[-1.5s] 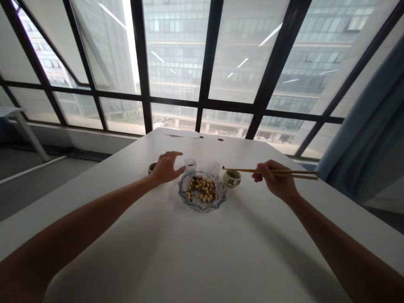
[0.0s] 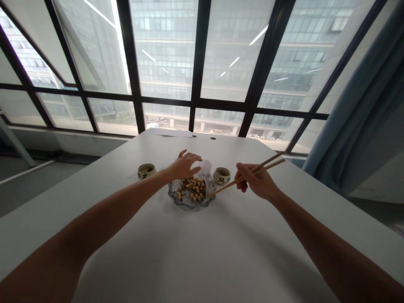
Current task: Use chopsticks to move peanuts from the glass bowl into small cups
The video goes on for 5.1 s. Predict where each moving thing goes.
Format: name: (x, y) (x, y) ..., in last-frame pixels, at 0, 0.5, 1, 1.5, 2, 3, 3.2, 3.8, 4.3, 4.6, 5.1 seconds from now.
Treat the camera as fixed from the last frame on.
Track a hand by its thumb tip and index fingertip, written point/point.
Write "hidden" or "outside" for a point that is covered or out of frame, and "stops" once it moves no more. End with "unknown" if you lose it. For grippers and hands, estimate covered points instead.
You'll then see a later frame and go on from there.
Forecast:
pair of wooden chopsticks: (246, 176) (219, 171) (223, 169) (231, 165) (241, 160) (242, 163) (242, 161) (188, 181) (207, 165) (222, 170) (230, 166)
left hand: (200, 169)/(202, 162) (182, 169)/(186, 169) (180, 166)/(180, 159) (183, 169)/(185, 153) (193, 164)/(189, 151) (207, 170)/(206, 156) (190, 167)/(187, 155) (155, 183)/(152, 166) (155, 182)/(152, 166) (155, 179)/(151, 167) (155, 178)/(150, 167)
right hand: (236, 163)/(235, 179) (204, 166)/(210, 177) (212, 160)/(214, 174) (222, 155)/(222, 167) (233, 149)/(230, 161) (233, 153)/(232, 164) (235, 151)/(232, 163) (173, 175)/(181, 184) (193, 153)/(197, 169) (206, 162)/(217, 178) (210, 162)/(219, 174)

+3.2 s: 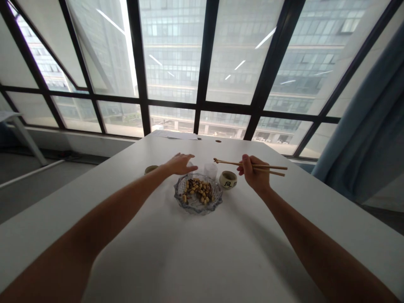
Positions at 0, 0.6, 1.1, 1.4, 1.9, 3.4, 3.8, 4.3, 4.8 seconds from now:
pair of wooden chopsticks: (251, 166) (196, 185) (215, 169) (231, 175) (238, 170) (234, 174) (239, 168) (242, 166) (214, 161)
left hand: (196, 170)/(193, 158) (161, 185)/(158, 168) (162, 184)/(158, 168) (162, 181)/(157, 169) (162, 181)/(157, 169) (192, 172)/(189, 159) (189, 171)/(187, 157) (188, 168)/(191, 151) (191, 170)/(194, 154)
right hand: (243, 155)/(240, 167) (181, 178)/(188, 188) (202, 157)/(205, 173) (214, 166)/(225, 183) (218, 166)/(227, 178) (219, 169)/(228, 182) (226, 158)/(231, 172) (230, 155)/(232, 168) (203, 155)/(208, 164)

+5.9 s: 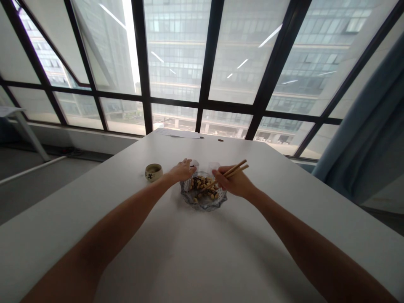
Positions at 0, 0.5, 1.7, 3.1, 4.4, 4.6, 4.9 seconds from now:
pair of wooden chopsticks: (227, 174) (220, 175) (226, 175) (236, 168) (245, 171) (246, 168) (246, 166)
left hand: (195, 168)/(192, 161) (192, 168)/(193, 163) (194, 168)/(191, 160) (195, 169)/(190, 157) (158, 183)/(158, 167) stops
right hand: (210, 172)/(218, 185) (205, 170)/(214, 180) (213, 170)/(218, 181) (228, 157)/(227, 170) (236, 158)/(230, 171) (239, 154)/(233, 169) (240, 153)/(235, 167)

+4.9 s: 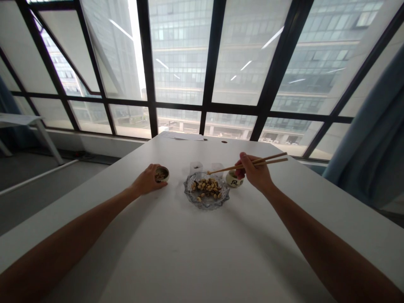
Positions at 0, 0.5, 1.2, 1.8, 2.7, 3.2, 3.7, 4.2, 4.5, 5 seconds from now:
pair of wooden chopsticks: (247, 165) (263, 159) (266, 159) (258, 162) (240, 171) (239, 173) (245, 168) (239, 171) (242, 169) (245, 167)
small clear plastic cup: (196, 168) (196, 168) (196, 168) (196, 168) (196, 168) (196, 168) (196, 168) (196, 168) (196, 166) (199, 160)
left hand: (167, 183)/(162, 168) (197, 166)/(190, 153) (219, 171)/(227, 155) (220, 172)/(220, 159) (199, 175)/(200, 171) (200, 174)/(201, 171) (200, 175)/(201, 171) (199, 174)/(200, 169) (199, 171)/(194, 161) (198, 167)/(201, 152)
right hand: (241, 152)/(237, 167) (255, 145)/(251, 160) (259, 146)/(254, 160) (248, 150)/(246, 167) (224, 164)/(231, 177) (223, 167)/(228, 180) (231, 160)/(232, 173) (228, 162)/(230, 173) (233, 159)/(235, 171) (235, 158)/(235, 168)

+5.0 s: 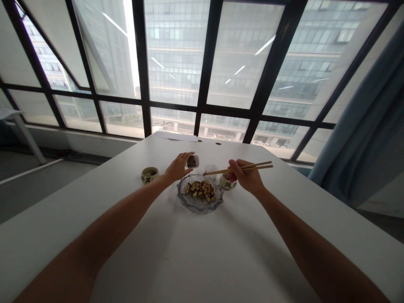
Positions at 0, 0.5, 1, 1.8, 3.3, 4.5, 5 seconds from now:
pair of wooden chopsticks: (238, 169) (237, 171) (226, 176) (238, 172) (233, 175) (236, 177) (228, 172)
ceramic cup with black character: (150, 176) (150, 176) (150, 176) (150, 176) (150, 176) (158, 178) (158, 176)
small clear plastic cup: (193, 162) (194, 166) (195, 168) (189, 170) stops
left hand: (191, 169)/(194, 154) (193, 173)/(195, 159) (196, 175)/(196, 161) (189, 171)/(188, 162) (160, 176)/(152, 161) (163, 185)/(160, 168) (165, 183)/(158, 167)
right hand: (229, 161)/(229, 171) (229, 161)/(227, 172) (217, 171)/(217, 175) (225, 163)/(228, 177) (220, 169)/(225, 179) (221, 172)/(230, 183) (216, 162)/(217, 173)

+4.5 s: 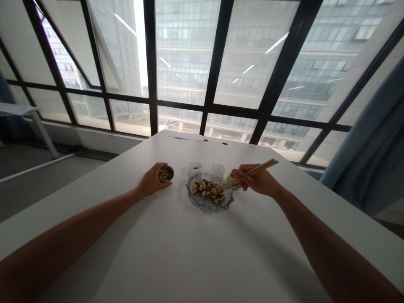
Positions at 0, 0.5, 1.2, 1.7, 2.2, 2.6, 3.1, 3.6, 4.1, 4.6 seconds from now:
pair of wooden chopsticks: (246, 176) (239, 170) (239, 177) (232, 192) (243, 190) (243, 188) (237, 189) (243, 188) (242, 188) (244, 181)
ceramic cup with black character: (166, 174) (165, 172) (166, 173) (165, 173) (165, 173) (165, 174) (164, 173) (162, 171) stops
left hand: (171, 182)/(167, 165) (172, 180)/(166, 164) (173, 181)/(168, 165) (172, 179)/(166, 167) (172, 179)/(165, 167) (172, 181)/(166, 166) (171, 178)/(164, 166) (168, 175)/(159, 165) (198, 170)/(195, 159) (198, 169)/(204, 153)
right hand: (231, 170)/(239, 183) (227, 160)/(227, 172) (232, 165)/(229, 178) (222, 185)/(222, 194) (240, 179)/(233, 186) (242, 178)/(235, 186) (240, 180)/(231, 187) (246, 178)/(237, 185) (246, 177)/(236, 185) (243, 171)/(236, 178)

